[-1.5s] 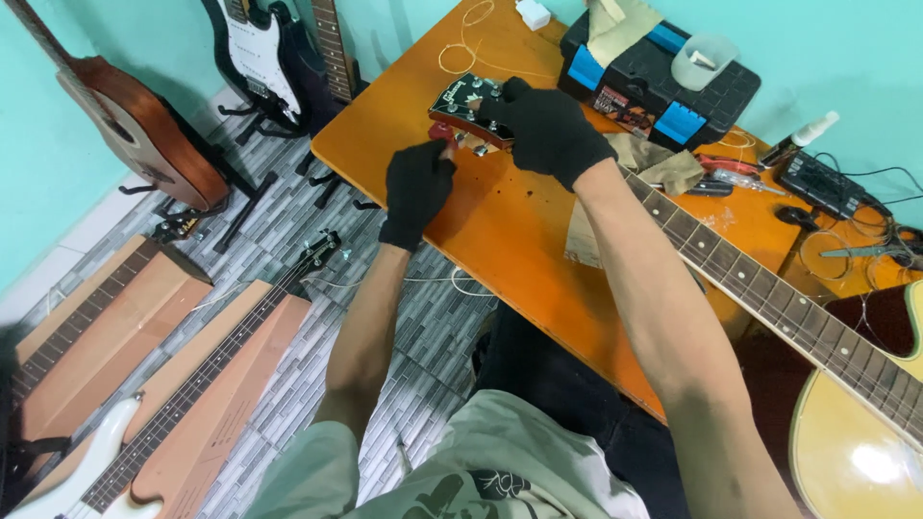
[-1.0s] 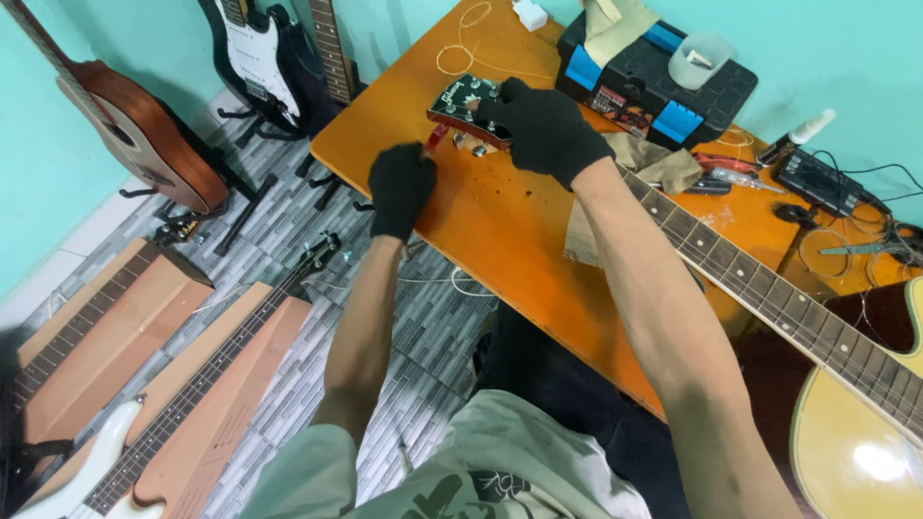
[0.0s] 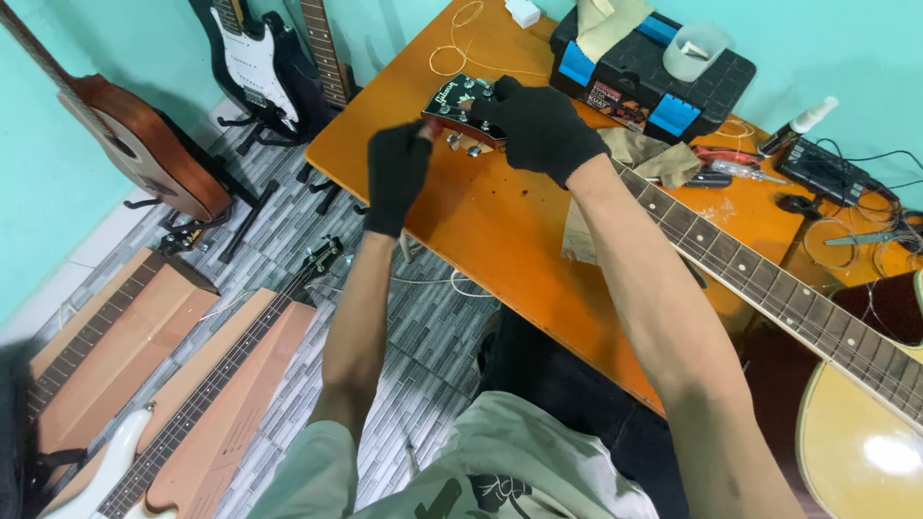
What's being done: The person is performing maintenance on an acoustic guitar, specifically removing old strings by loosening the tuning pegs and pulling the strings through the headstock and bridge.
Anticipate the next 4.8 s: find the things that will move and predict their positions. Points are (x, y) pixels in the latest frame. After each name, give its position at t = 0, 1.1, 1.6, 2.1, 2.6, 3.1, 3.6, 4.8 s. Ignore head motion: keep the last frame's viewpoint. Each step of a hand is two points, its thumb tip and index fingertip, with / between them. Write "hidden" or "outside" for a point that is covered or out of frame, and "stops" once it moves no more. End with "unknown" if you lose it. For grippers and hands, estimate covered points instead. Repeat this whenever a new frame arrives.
left hand: (426, 130)/(432, 147) (431, 156)/(433, 156) (410, 117)/(416, 138) (438, 159)/(441, 166) (444, 143)/(445, 171) (430, 123)/(437, 143) (431, 131)/(435, 130) (423, 130)/(416, 122)
right hand: (510, 145)/(465, 103) (515, 141)/(466, 100) (515, 142)/(468, 99) (519, 143)/(483, 84) (518, 144)/(477, 86) (503, 153)/(486, 80) (555, 135)/(559, 105) (555, 171)/(524, 111)

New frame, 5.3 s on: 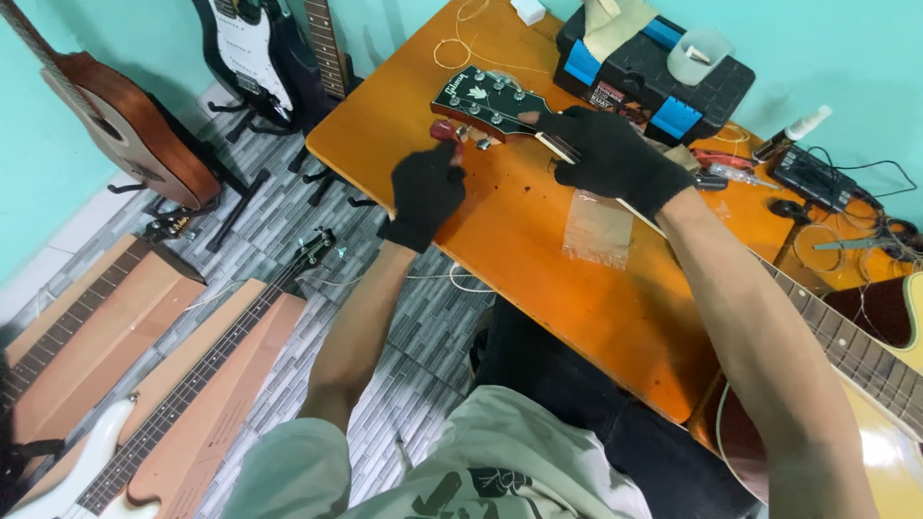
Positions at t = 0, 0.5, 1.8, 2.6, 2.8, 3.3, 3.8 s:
red string winder: (448, 136) (378, 140) (525, 99) (534, 94) (534, 91) (541, 90) (550, 99)
left hand: (459, 162)/(452, 148) (373, 133)/(364, 131) (525, 113)/(519, 92) (527, 100)/(518, 96) (530, 100)/(519, 90) (536, 113)/(528, 85) (544, 112)/(534, 88)
right hand: (552, 177)/(525, 114) (542, 182)/(555, 90) outside (567, 78)/(563, 98) (556, 77)/(564, 89) (563, 121)/(567, 99) (589, 95)/(593, 44)

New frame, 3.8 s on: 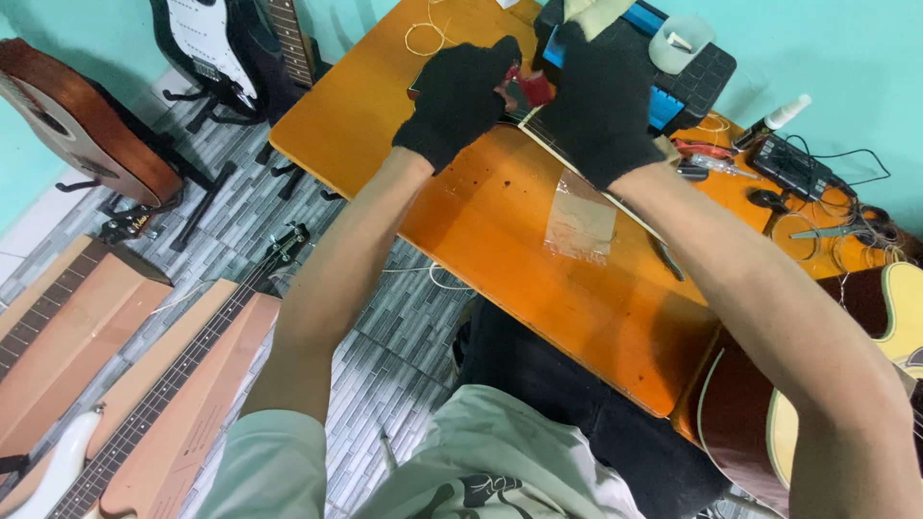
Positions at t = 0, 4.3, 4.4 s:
right hand: (567, 80)/(570, 24) outside outside

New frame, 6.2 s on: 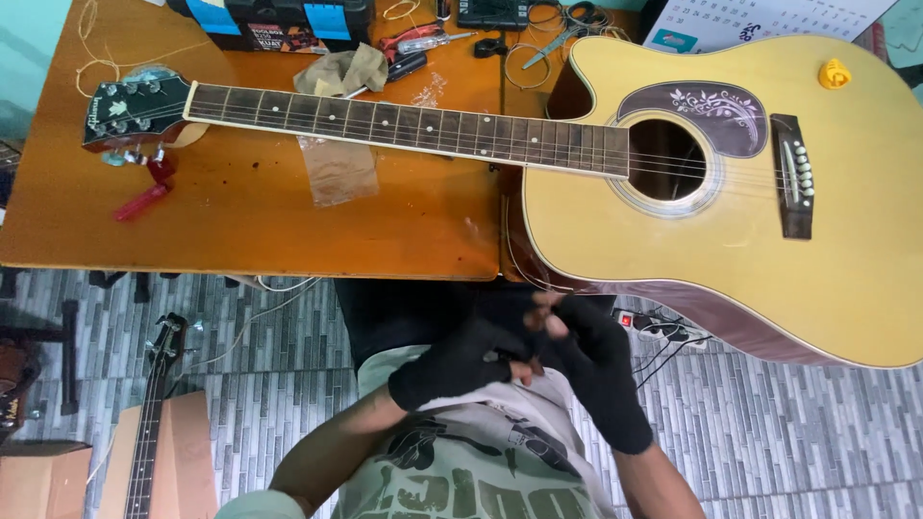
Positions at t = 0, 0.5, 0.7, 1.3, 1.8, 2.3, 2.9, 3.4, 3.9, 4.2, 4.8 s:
metal pliers: hidden hidden hidden hidden (420, 162) hidden hidden (550, 289) (588, 293) (600, 322) (591, 342)
thin metal guitar string: (539, 346) (541, 331) (531, 312) (527, 328) (490, 343) (499, 331) (494, 329) (495, 342) (543, 313) (539, 315) (558, 340)
left hand: (536, 375)/(537, 375) (529, 325)/(545, 327) (512, 308)/(531, 310) (513, 299)/(532, 301) (473, 299)/(470, 311) (466, 290)/(484, 273) (475, 289)/(489, 286) (490, 309)/(490, 270) (547, 308)/(541, 293) (536, 306)/(528, 298) (557, 336)/(562, 329)
right hand: (549, 319)/(536, 300) (504, 359)/(498, 365) (522, 362)/(500, 368) (515, 346)/(501, 366) (569, 446)/(558, 367) unknown

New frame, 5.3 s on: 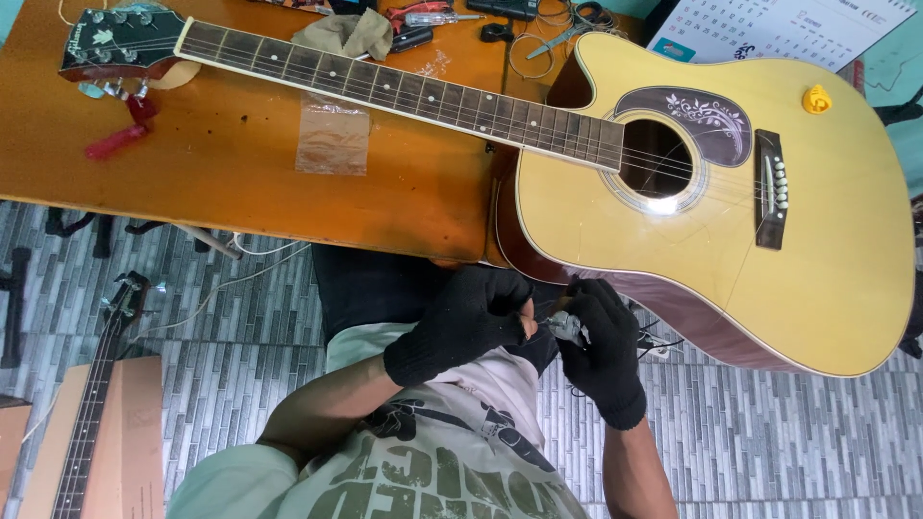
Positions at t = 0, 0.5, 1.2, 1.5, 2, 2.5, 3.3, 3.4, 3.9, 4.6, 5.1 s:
metal pliers: (568, 327) (574, 331) (562, 329) (562, 327) (574, 315) (595, 311) (577, 304) (575, 308) (575, 308) (579, 311) (578, 314)
thin metal guitar string: (539, 323) (542, 327) (532, 324) (530, 321) (546, 318) (558, 292) (548, 298) (547, 298) (546, 301) (548, 305) (550, 312)
left hand: (544, 319)/(537, 307) (546, 317)/(523, 322) (525, 308)/(514, 319) (527, 324)/(528, 316) (550, 329)/(547, 311) (545, 305)/(545, 300) (539, 306)/(540, 294) (539, 307)/(541, 294) (540, 305)/(541, 290) (533, 324)/(538, 304) (557, 327)/(556, 305)
right hand: (557, 319)/(556, 315) (588, 332)/(574, 313) (603, 326)/(566, 298) (601, 328)/(564, 298) (603, 321)/(582, 291) (627, 315)/(601, 292) (619, 308)/(589, 281) (621, 311)/(586, 284) (626, 319)/(592, 286) (616, 319)/(593, 293) (603, 314)/(586, 293)

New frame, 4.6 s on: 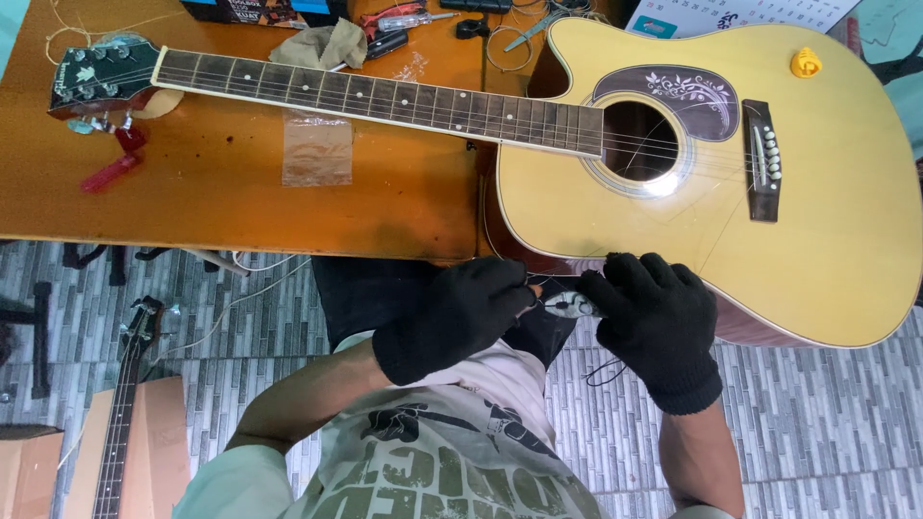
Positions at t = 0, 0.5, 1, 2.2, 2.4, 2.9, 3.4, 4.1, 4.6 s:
metal pliers: (573, 304) (570, 307) (573, 305) (554, 300) (555, 303) (557, 303) (563, 290) stops
left hand: (527, 321)/(531, 300) (546, 323)/(544, 301) (540, 306)/(547, 273) (538, 306)/(530, 295) (538, 302)/(530, 291) (538, 300)/(532, 289) (534, 279)/(533, 274) (540, 290)/(533, 284) (536, 291)/(531, 278)
right hand: (613, 309)/(587, 284) (596, 305)/(577, 285) (588, 301)/(577, 290) (599, 301)/(566, 270) (600, 309)/(568, 274) (590, 297)/(574, 283) (586, 286)/(580, 285) (612, 294)/(592, 273) (607, 300)/(588, 277)

